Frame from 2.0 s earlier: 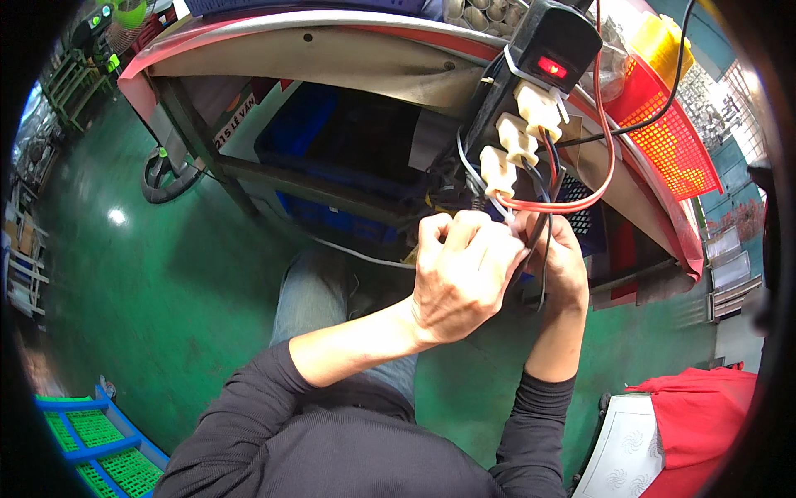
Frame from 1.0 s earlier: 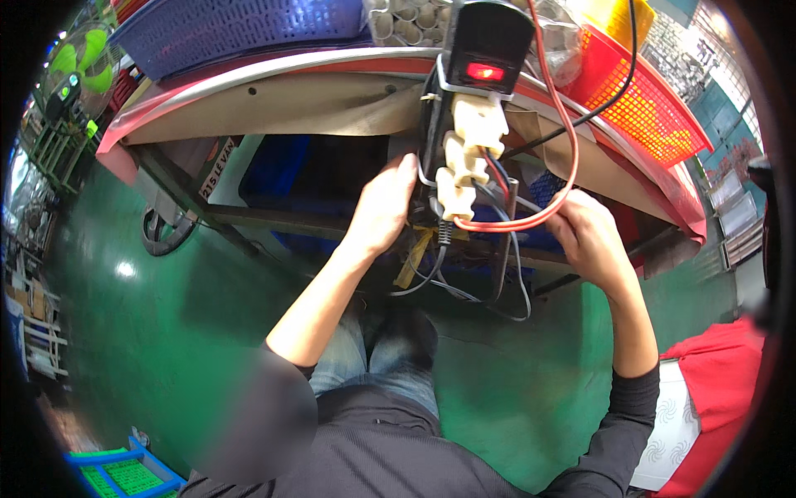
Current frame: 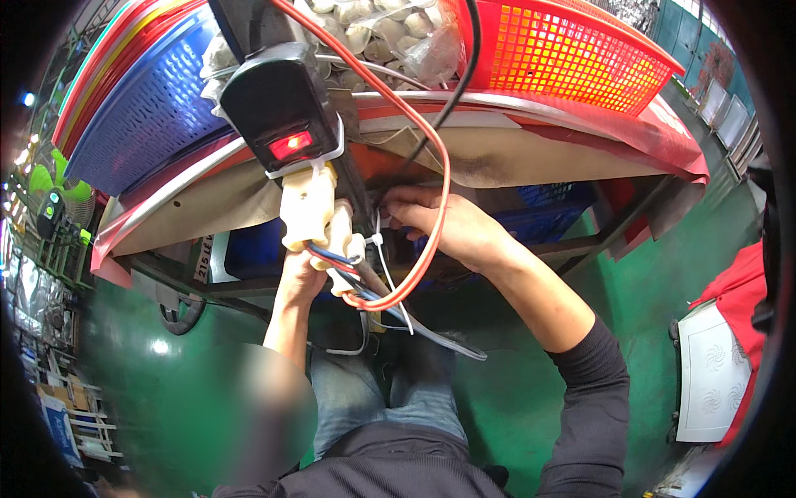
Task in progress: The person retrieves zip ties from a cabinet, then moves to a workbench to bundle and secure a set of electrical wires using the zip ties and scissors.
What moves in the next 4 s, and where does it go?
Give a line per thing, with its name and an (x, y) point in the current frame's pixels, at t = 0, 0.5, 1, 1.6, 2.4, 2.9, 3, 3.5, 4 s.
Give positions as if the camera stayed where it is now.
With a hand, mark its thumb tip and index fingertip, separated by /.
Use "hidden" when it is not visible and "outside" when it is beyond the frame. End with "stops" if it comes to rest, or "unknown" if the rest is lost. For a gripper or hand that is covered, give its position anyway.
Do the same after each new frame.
white zip tie: (372, 240) (382, 247) (390, 230) (381, 237) (355, 214) (364, 234) (370, 234) (402, 207) (379, 216)
left hand: (316, 247)/(329, 219) (318, 249)/(332, 214) (330, 240)/(344, 193) (318, 267)/(334, 242) (310, 277)/(309, 249) (319, 252)/(322, 230) (319, 252)/(321, 231) (353, 250)/(348, 226) (368, 234)/(344, 203)
right hand: (391, 214)/(382, 204) (395, 274)/(400, 289) (428, 240)/(433, 236) (391, 208)/(384, 212) (428, 170)/(415, 175) (417, 156)/(406, 169) (415, 159)/(404, 175) (462, 163)/(442, 158) (430, 209)/(428, 190)

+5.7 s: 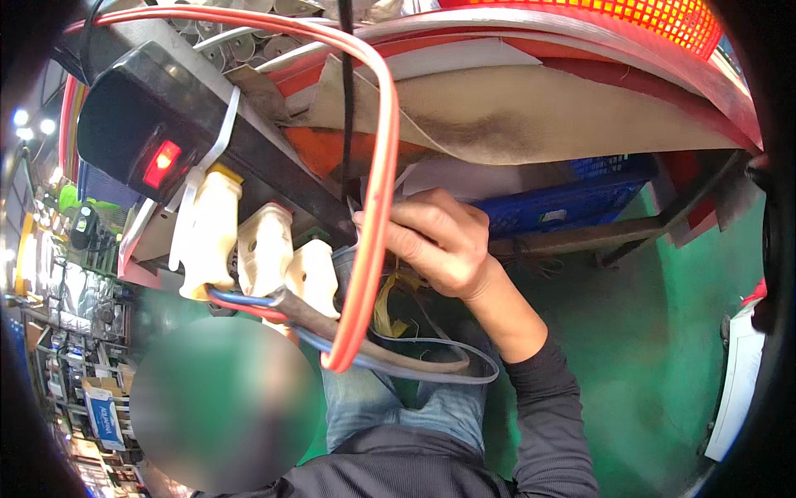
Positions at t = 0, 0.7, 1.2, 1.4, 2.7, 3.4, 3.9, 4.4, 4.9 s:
white zip tie: (352, 239) (355, 240) (362, 244) (364, 245) (376, 224) (366, 240) (355, 245) (356, 243) (362, 232)
left hand: (310, 254)/(294, 257) (324, 261)/(306, 263) (324, 264)/(304, 262) (328, 265)/(308, 264) (373, 224)/(352, 218) (334, 291)/(380, 242) (321, 322)/(385, 246) (323, 330)/(389, 244) (343, 256)/(336, 214)
right hand: (393, 243)/(369, 217) (399, 241)/(372, 211) (407, 246)/(377, 211) (409, 247)/(379, 212) (514, 482)/(502, 439) (444, 379)/(373, 385) (463, 361)/(379, 381) (465, 325)/(391, 364) outside/(591, 443)

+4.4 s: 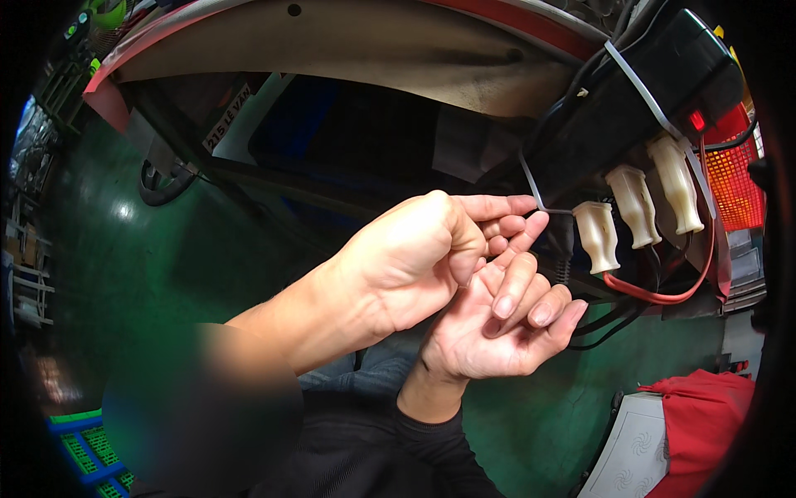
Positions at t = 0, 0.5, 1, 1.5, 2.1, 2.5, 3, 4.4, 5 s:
white zip tie: (539, 202) (532, 204) (543, 202) (538, 204) (558, 201) (566, 203) (563, 189) (558, 198) (541, 190)
left hand: (472, 273)/(530, 214) (496, 203)/(502, 161) (511, 165)/(512, 157) (523, 184)/(524, 176) (544, 235)/(518, 150) (573, 241)/(546, 170) (561, 218)/(532, 146) (529, 177)/(554, 161) (579, 235)/(569, 274)
right hand: (587, 302)/(533, 323) (654, 426)/(647, 389) (573, 184)/(593, 182) (577, 195)/(581, 182) (606, 235)/(590, 217) (625, 239)/(602, 219) (620, 229)/(614, 214) (579, 193)/(594, 179) (600, 296)/(599, 284)

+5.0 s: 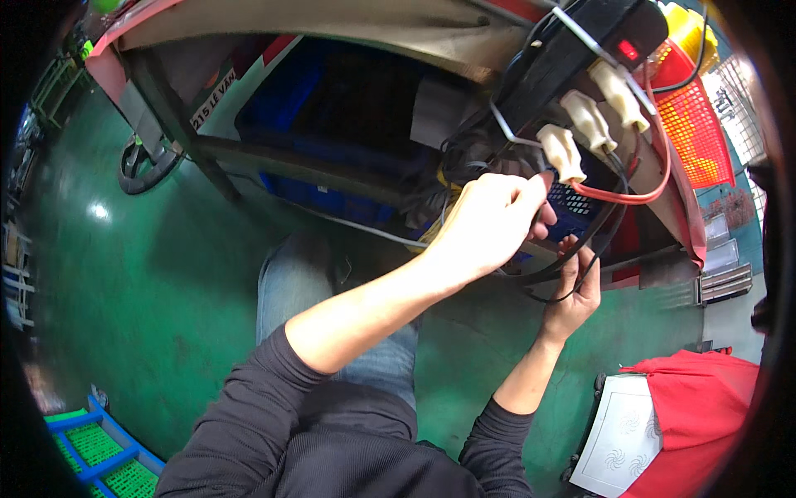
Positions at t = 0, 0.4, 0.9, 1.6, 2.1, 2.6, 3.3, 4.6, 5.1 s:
white zip tie: (509, 137) (509, 137) (509, 137) (536, 135) (495, 127) stops
left hand: (545, 179)/(540, 221) (543, 166)/(545, 200) (458, 175)/(456, 113) (486, 162)/(450, 87) (500, 143)/(470, 111) (480, 139)/(469, 91) (458, 86)/(484, 19) unknown
right hand: (573, 250)/(571, 240) (555, 176)/(567, 156) (519, 159)/(538, 137) (544, 142)/(546, 137) (521, 121)/(504, 118) (488, 106)/(487, 106) (655, 86)/(646, 80) (704, 174)/(702, 136) (370, 283)/(374, 279)

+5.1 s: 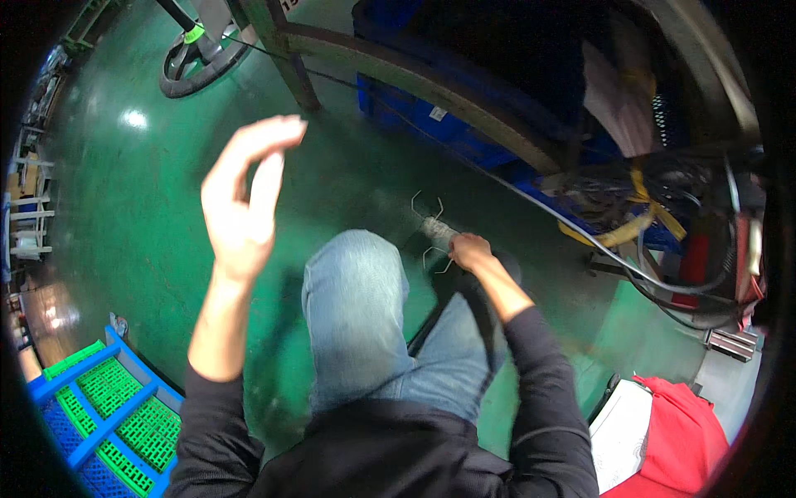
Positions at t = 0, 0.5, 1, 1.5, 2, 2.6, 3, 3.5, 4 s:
bent white zip tie scraps: (430, 230) (424, 211) (389, 202) (668, 447) hidden hidden (718, 314) (702, 260) hidden
large metal scissors: hidden hidden hidden hidden hidden hidden hidden (743, 344) (739, 306)
left hand: (276, 161)/(295, 140) (278, 278)/(284, 269) (383, 255)/(367, 221) (602, 296)/(573, 236) unknown
right hand: (450, 260)/(455, 254) (430, 225)/(435, 223) (386, 250)/(386, 245) unknown

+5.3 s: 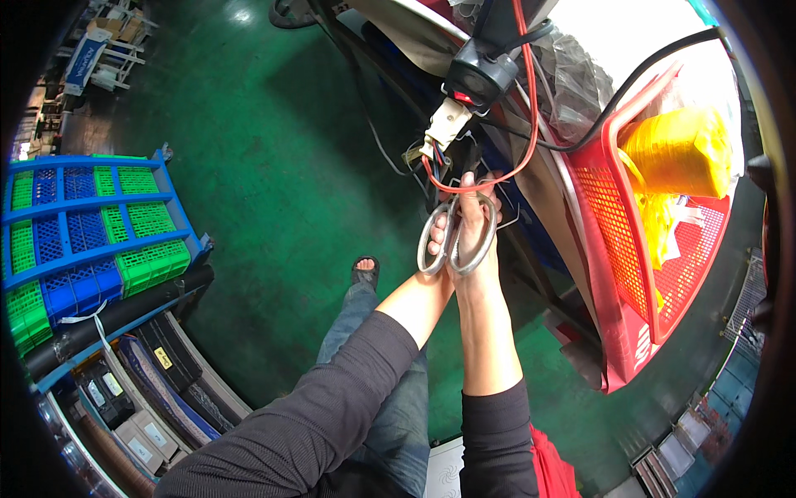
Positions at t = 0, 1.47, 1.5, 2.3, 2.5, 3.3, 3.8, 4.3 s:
bent white zip tie scraps: (498, 209) (446, 188) (447, 186) (457, 176) (453, 176) (257, 257) (233, 361) (137, 323)
large metal scissors: (463, 203) (520, 229) (519, 229) (515, 194) (511, 185) (605, 376) (654, 200) hidden
left hand: (464, 187)/(482, 203) (442, 152)/(431, 139) (438, 152)/(432, 143) (443, 131)/(441, 124) (440, 142)/(439, 126) (260, 223)/(258, 216) (230, 337)/(235, 337) (131, 304)/(135, 302)
right hand: (472, 173)/(451, 199) (523, 244)/(502, 244) (524, 244)/(501, 246) (514, 195)/(500, 219) (518, 182)/(501, 212) (593, 444)/(613, 364) (647, 193)/(655, 181) (690, 242)/(697, 234)

